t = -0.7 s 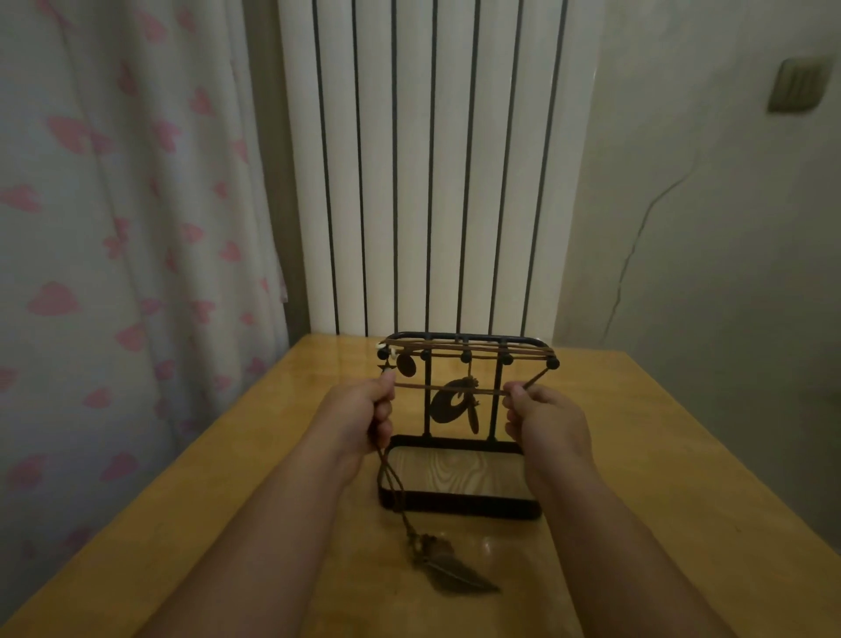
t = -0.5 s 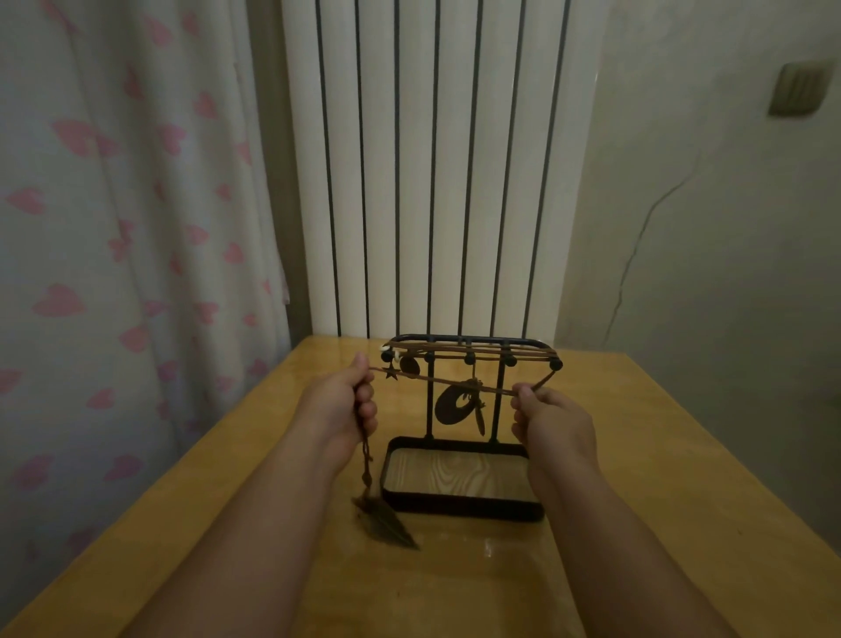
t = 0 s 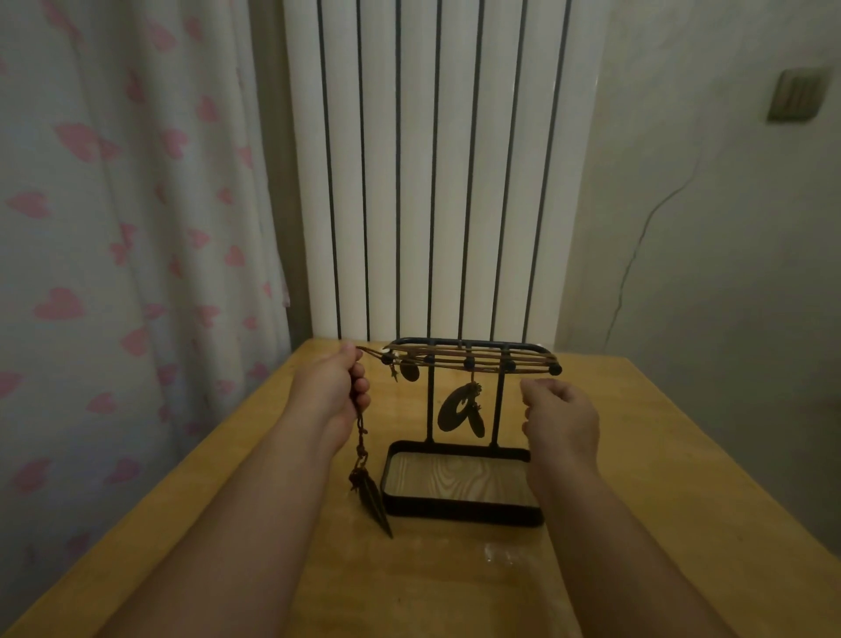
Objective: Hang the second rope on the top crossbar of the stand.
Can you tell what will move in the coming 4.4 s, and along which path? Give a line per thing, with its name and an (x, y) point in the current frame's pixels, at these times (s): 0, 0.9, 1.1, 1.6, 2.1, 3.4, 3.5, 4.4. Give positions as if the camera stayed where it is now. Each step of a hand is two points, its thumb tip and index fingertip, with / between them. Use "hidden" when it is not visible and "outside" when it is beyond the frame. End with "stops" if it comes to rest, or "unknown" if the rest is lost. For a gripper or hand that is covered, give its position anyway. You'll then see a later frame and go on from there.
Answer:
brown cord necklace with leaf pendant: (368, 492) (371, 491) (382, 487) (400, 455) (454, 463) (581, 394) (585, 395) (556, 390)
left hand: (352, 343)/(367, 351) (351, 349)/(364, 360) (354, 344)/(369, 345) (395, 333)/(407, 325) (383, 331)/(398, 330) (385, 349)/(391, 335) (385, 348)/(391, 336) (386, 357)/(372, 332)
right hand: (527, 375)/(527, 376) (527, 355)/(519, 367) (526, 356)/(520, 368) (446, 393)/(440, 388) (440, 378)/(433, 386) (574, 345)/(566, 337) (580, 351)/(569, 346) (577, 374)/(555, 374)

